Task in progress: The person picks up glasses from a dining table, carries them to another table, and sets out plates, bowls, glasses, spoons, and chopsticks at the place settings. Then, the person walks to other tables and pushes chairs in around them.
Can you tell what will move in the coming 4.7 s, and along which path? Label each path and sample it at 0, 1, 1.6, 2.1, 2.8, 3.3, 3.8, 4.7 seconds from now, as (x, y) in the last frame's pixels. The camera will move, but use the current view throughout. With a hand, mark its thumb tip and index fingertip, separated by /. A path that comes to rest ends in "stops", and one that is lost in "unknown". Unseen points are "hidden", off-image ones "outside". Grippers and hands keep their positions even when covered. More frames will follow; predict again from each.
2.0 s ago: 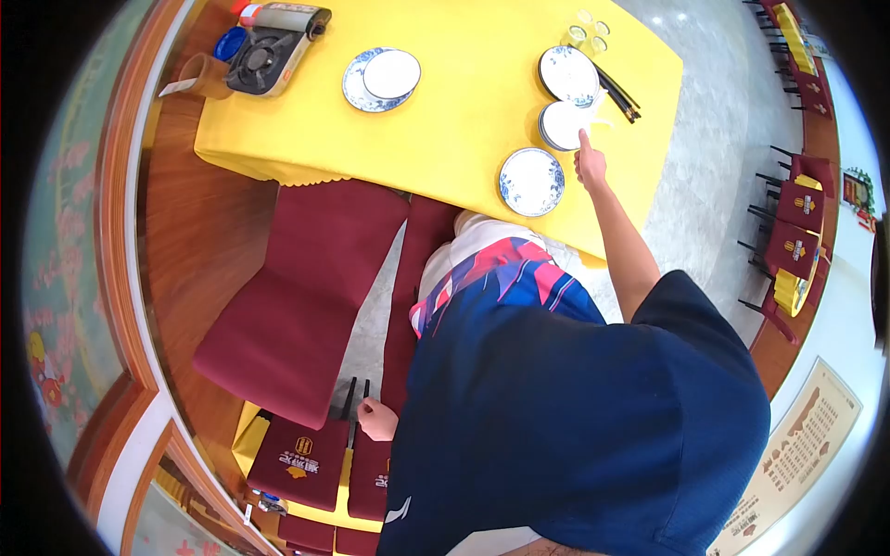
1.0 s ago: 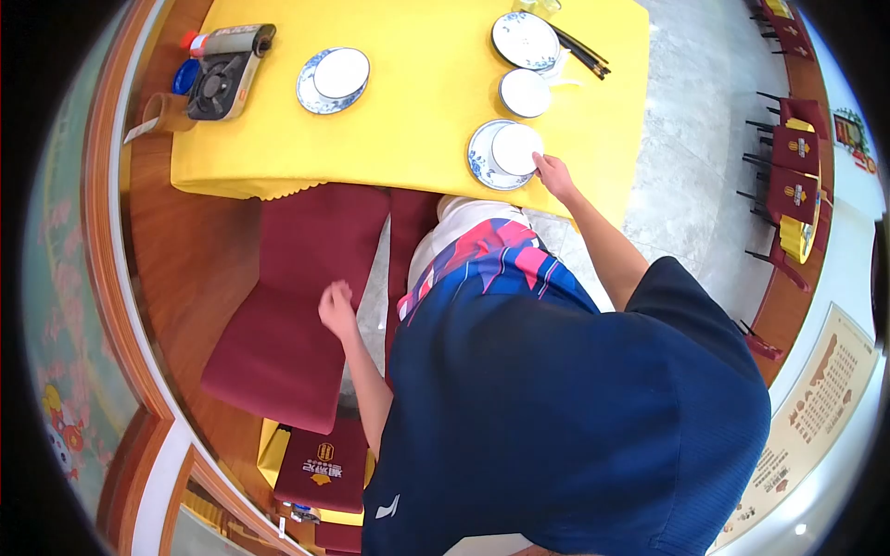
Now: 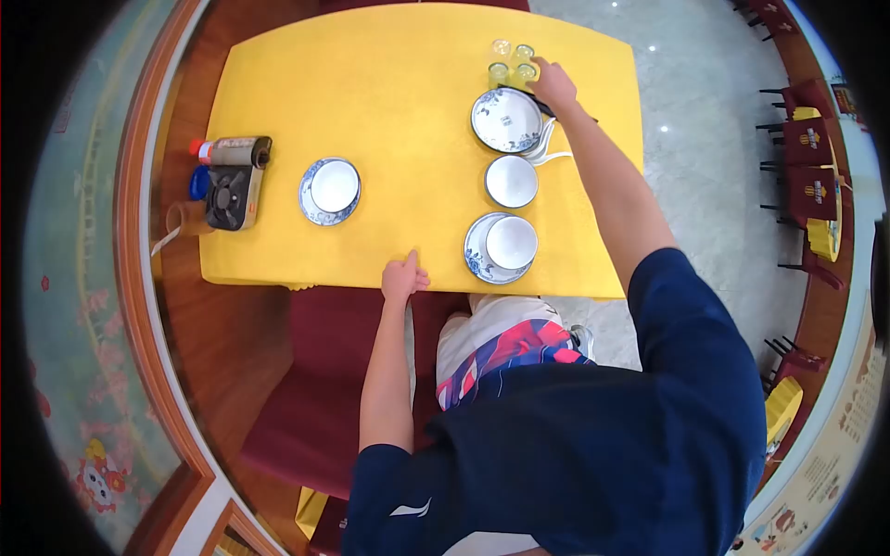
small drinking glass: (524, 74) (353, 162) (331, 183) stops
small drinking glass: (498, 74) (498, 74) (498, 74) (498, 74) (505, 138) (515, 238) stops
white ceramic spoon: (551, 157) (551, 157) (551, 157) (551, 157) (551, 157) (551, 157) (551, 157) (535, 147)
left hand: (413, 250)/(423, 274) (362, 233)/(382, 249) stops
right hand: (527, 83)/(534, 61) (349, 177)/(350, 152) (333, 196)/(328, 168) (487, 72)/(503, 52) (500, 153)/(503, 125) (513, 247)/(516, 223) (512, 246)/(514, 219) (552, 170)/(555, 171)

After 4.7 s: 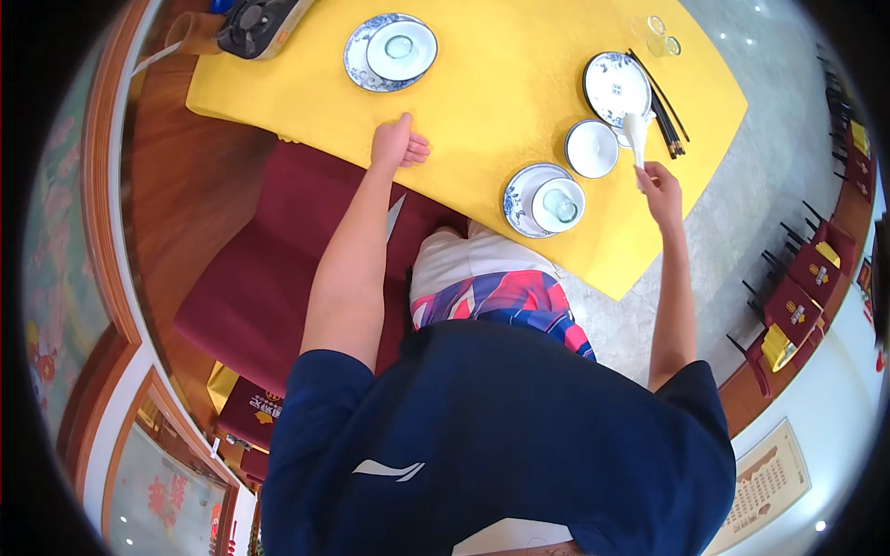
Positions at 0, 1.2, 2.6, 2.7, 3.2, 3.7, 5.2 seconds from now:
white ceramic spoon: (636, 136) (406, 89) stops
white ceramic spoon: hidden hidden (641, 180) (647, 195) (625, 235) (638, 291) (584, 243)
white ceramic spoon: hidden hidden (642, 184) (648, 200) (627, 238) (625, 287) (530, 345)
left hand: (408, 114)/(424, 143) (413, 115)/(426, 143) (411, 117)/(426, 145) (411, 117)/(426, 144) (438, 192)/(449, 203) (602, 265)/(601, 266) (527, 325)/(529, 325)
right hand: (641, 169)/(640, 170) (578, 100)/(576, 110) (652, 184)/(647, 186) (656, 199)/(650, 200) (626, 233)/(623, 236) (620, 293)/(630, 286) (573, 239)/(589, 230)

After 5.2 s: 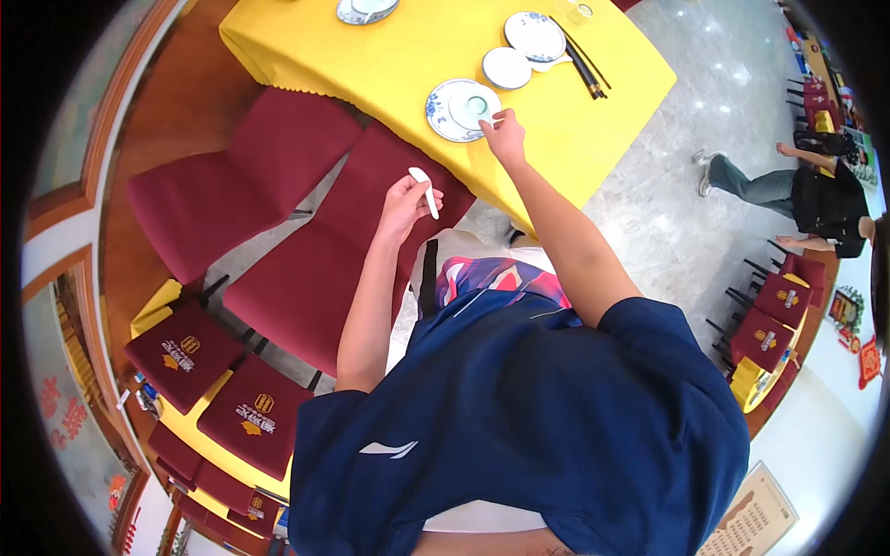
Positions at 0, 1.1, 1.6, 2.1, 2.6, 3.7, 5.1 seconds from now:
white ceramic spoon: (424, 189) (656, 150) (640, 96) (582, 75) (556, 75) (563, 75) (563, 75)
left hand: (426, 180)/(429, 185) (653, 153)/(648, 152) (641, 105)/(624, 102) (579, 78)/(577, 83) (554, 74)/(556, 87) (651, 74)/(637, 73) (654, 47)/(643, 62)
right hand: (483, 123)/(499, 118) (650, 173)/(645, 177) (647, 118)/(644, 129) (642, 75)/(643, 85) (697, 45)/(697, 53) (605, 15)/outside (510, 28)/(496, 27)

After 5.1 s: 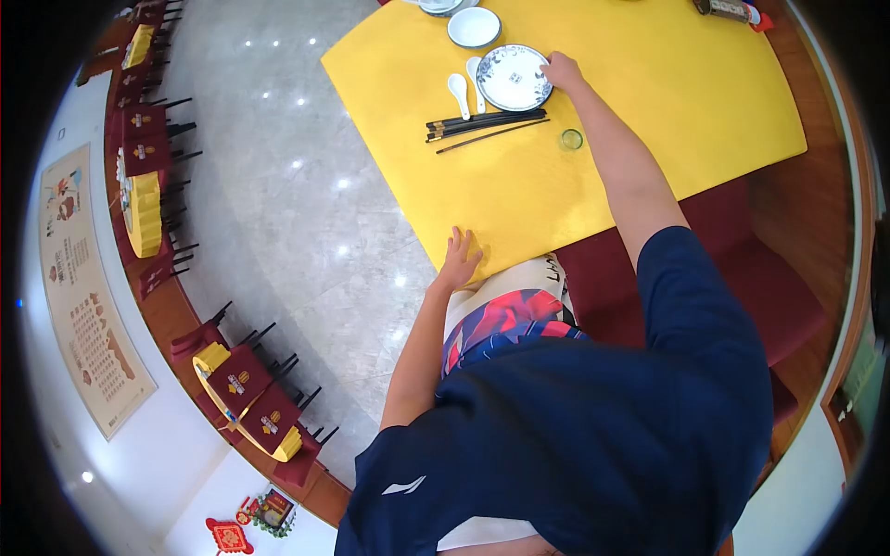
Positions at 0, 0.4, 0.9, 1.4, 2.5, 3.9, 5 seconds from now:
blue-patterned plate: (515, 78) (513, 79) (522, 65) (542, 164) (537, 191) (706, 133) (707, 125)
blue-patterned plate: hidden hidden (517, 66) (541, 161) (544, 189) (532, 185) (545, 182)
left hand: (482, 253)/(467, 228) (485, 258)/(469, 233) (483, 262)/(469, 232) (483, 265)/(468, 232) (466, 269)/(466, 235) (506, 283)/(495, 263) (519, 203)/(525, 220)
right hand: (536, 65)/(547, 61) (539, 70)/(546, 74) (546, 54)/(553, 47) (577, 169)/(580, 161) (571, 194)/(577, 193) (703, 154)/(700, 153) (569, 264)/(561, 270)

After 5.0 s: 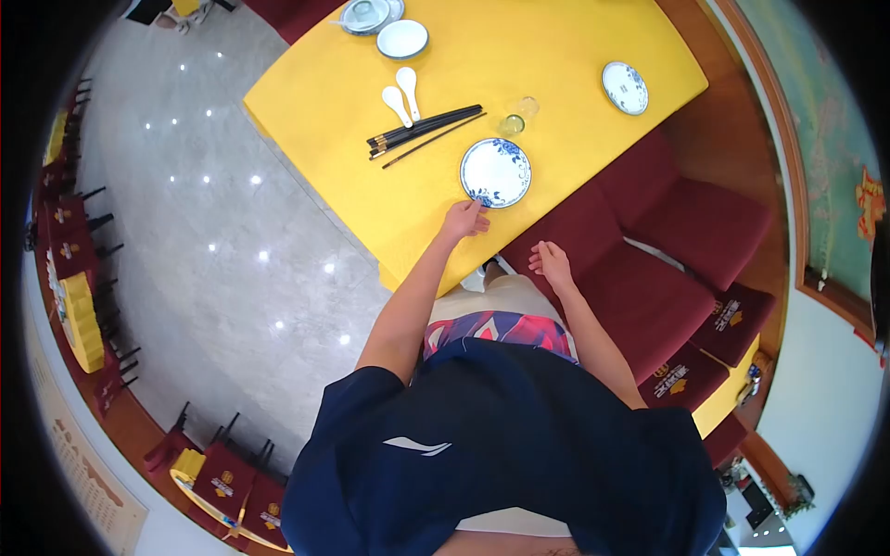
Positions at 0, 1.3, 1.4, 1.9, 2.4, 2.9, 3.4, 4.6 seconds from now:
white bowl with blue rim: (402, 39) (465, 121) (488, 151) (502, 166) (500, 163) (504, 163) (609, 117) (631, 84)
white bowl with blue rim: hidden (469, 125) (489, 156) (501, 169) stops
left hand: (478, 197)/(485, 213) (373, 192)/(410, 203) (373, 192)/(411, 202) (376, 191)/(412, 201) (375, 192)/(410, 202) stops
right hand: (541, 241)/(534, 250) (480, 125)/(489, 145) (500, 158)/(507, 171) (513, 172)/(511, 189) (512, 174)/(527, 185) (518, 174)/(529, 185) (615, 126)/(614, 147) (636, 95)/(636, 110)

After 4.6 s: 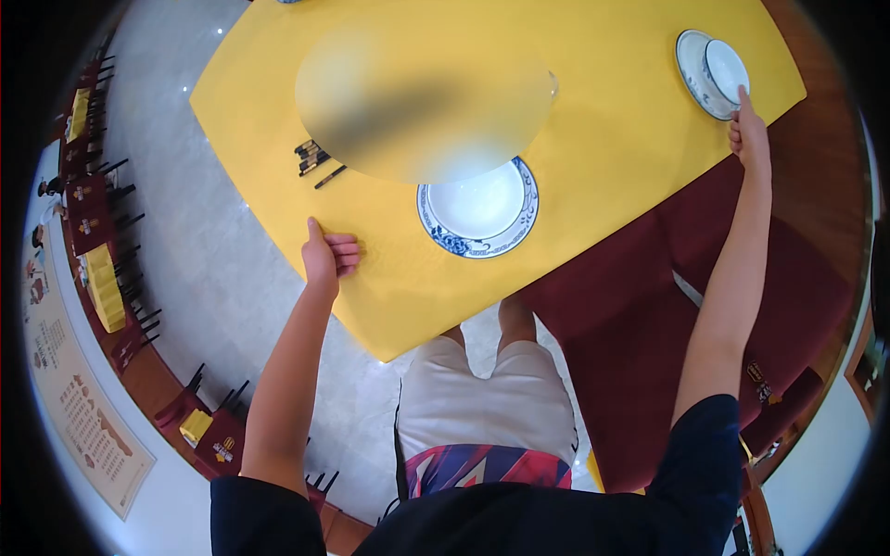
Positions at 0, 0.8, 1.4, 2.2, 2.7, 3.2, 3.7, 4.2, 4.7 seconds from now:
small green-tinted glass: hidden (514, 120) (471, 186) (472, 197) (472, 197) (472, 197) (472, 197) (472, 197) hidden
small clear glass: (539, 87) (539, 87) (539, 87) (539, 87) (562, 83) (754, 70) (731, 71) (722, 63) (722, 63)
right hand: (731, 91)/(730, 115) (519, 151)/(529, 111) (478, 207)/(490, 173) (522, 190)/(536, 129) (559, 97)/(583, 72) (746, 71)/(766, 80) (732, 75)/(756, 77) (337, 118)/(365, 110) (343, 104)/(361, 100)

